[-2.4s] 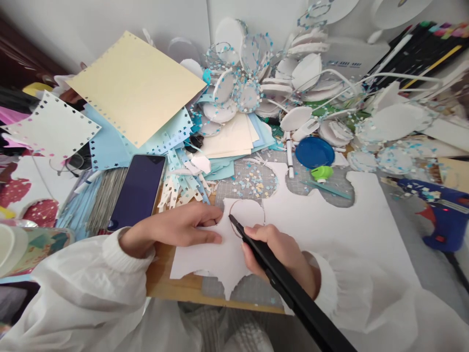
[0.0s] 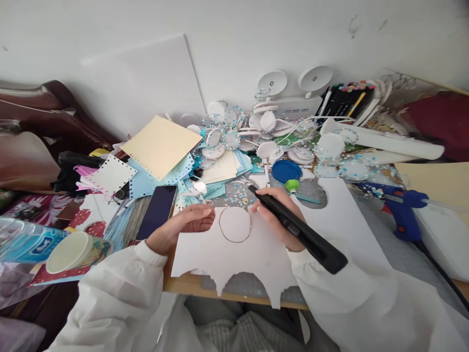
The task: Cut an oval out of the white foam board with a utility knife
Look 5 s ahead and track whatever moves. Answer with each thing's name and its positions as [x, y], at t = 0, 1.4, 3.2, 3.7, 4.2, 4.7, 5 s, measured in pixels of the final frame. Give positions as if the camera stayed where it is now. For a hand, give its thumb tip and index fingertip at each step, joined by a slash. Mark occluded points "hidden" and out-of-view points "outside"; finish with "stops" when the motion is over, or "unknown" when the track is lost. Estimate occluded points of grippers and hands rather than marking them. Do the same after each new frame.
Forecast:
black utility knife: [300, 231] [276, 216] [267, 243] [262, 245] [261, 247] stops
white foam board sheet: [278, 244] [265, 234] stops
white foam oval cutout: [235, 224] [225, 223] stops
left hand: [211, 212]/[215, 214] [224, 227]/[218, 227] [224, 228]/[218, 227] [224, 227]/[218, 228] [224, 227]/[218, 227] [223, 229]/[218, 225] [217, 225]/[217, 222]
right hand: [260, 207]/[259, 194] [237, 206]/[236, 211] [235, 217]/[240, 226] [233, 218]/[237, 226] [233, 221]/[233, 223] [233, 225]/[230, 224] [233, 225]/[231, 223]

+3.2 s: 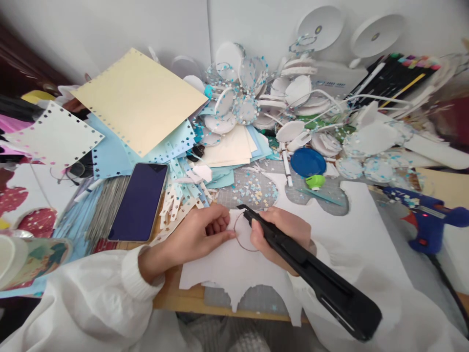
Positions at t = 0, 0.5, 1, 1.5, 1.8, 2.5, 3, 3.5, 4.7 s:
black utility knife: [308, 268] [302, 271] [305, 278] [305, 279] [307, 283] [309, 287] [305, 292] [312, 287] [333, 284]
left hand: [237, 233]/[227, 231] [237, 233]/[226, 231] [236, 232]/[226, 230] [236, 234]/[226, 227] [226, 228]/[226, 223] [226, 225]/[230, 214] stops
right hand: [254, 221]/[262, 235] [254, 224]/[259, 236] [254, 229]/[256, 233] [252, 233]/[252, 234] [254, 234]/[256, 235] [253, 240]/[254, 237] [253, 248]/[251, 244] [259, 250]/[254, 247] [272, 259]/[269, 259]

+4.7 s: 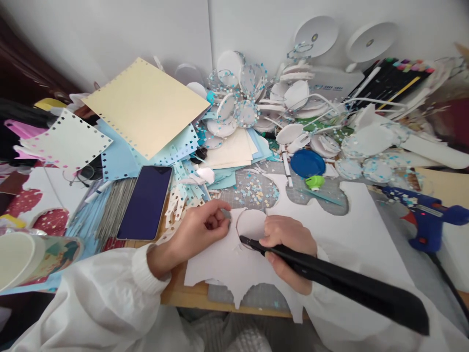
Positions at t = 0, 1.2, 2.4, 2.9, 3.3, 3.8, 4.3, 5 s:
black utility knife: [330, 276] [353, 203] [349, 223] [356, 239] [364, 255] [373, 290] [378, 294] [333, 317]
left hand: [227, 222]/[230, 212] [274, 247]/[268, 216] [263, 213]/[256, 216] stops
right hand: [273, 255]/[270, 254] [311, 192]/[310, 193] [303, 211]/[302, 203] [296, 230]/[297, 227] [299, 243]/[300, 240] [294, 258]/[290, 255] [292, 259]/[291, 252] [278, 278]/[282, 266]

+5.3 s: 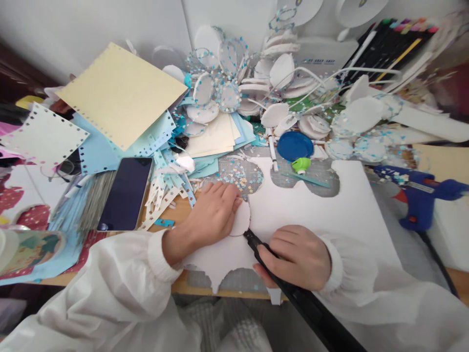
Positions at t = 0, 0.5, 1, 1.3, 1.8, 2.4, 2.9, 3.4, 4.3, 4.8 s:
black utility knife: [306, 301] [303, 302] [354, 248] [347, 190] [348, 189] [346, 190] [344, 191] [351, 192] [359, 202] hidden
left hand: [241, 200]/[238, 205] [239, 201]/[237, 205] [234, 192]/[238, 201] [224, 189]/[236, 182] [242, 249]/[248, 205] [245, 232]/[245, 209] [228, 242]/[235, 208] [203, 218]/[211, 221] [223, 252]/[240, 210] [222, 252]/[239, 205]
right hand: [256, 260]/[258, 253] [252, 263]/[251, 256] [275, 233]/[277, 240] [309, 179]/[319, 203] [313, 176]/[320, 196] [314, 179]/[319, 198] [304, 182]/[306, 196] [307, 178]/[306, 192] [309, 177]/[307, 175] unknown

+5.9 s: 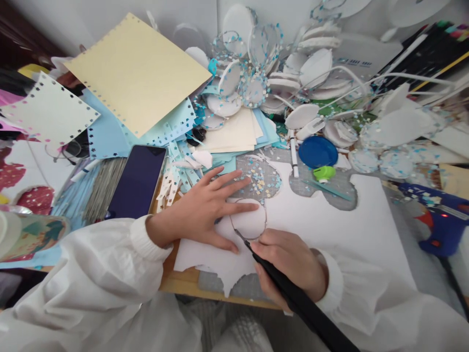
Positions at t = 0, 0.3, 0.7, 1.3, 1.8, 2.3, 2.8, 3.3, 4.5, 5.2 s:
black utility knife: [299, 301] [302, 303] [295, 303] [298, 304] [305, 305] [297, 304] [294, 304] [311, 311] [304, 295] [313, 299]
right hand: [260, 262]/[247, 252] [260, 264]/[249, 254] [259, 263]/[249, 262] [261, 262]/[249, 262] [262, 265]/[249, 259] [261, 260]/[250, 254] [257, 259]/[245, 251] [266, 266]/[254, 267] [258, 252]/[248, 238] [265, 261]/[252, 249]

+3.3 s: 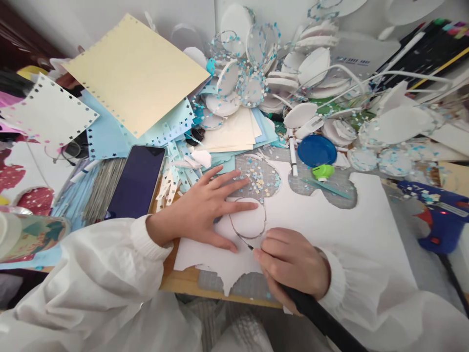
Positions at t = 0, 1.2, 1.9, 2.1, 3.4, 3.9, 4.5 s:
black utility knife: [309, 308] [303, 293] [311, 297] [326, 301] [364, 202] [361, 201] [357, 201]
white foam oval cutout: [248, 219] [248, 219] [248, 219] [248, 219] [257, 196] [239, 188] [204, 185]
right hand: [265, 264]/[253, 265] [257, 251]/[247, 237] [264, 259]/[251, 248] [267, 259]/[253, 259] [331, 195]/[330, 189] [330, 192]/[326, 187] [324, 192]/[322, 186]

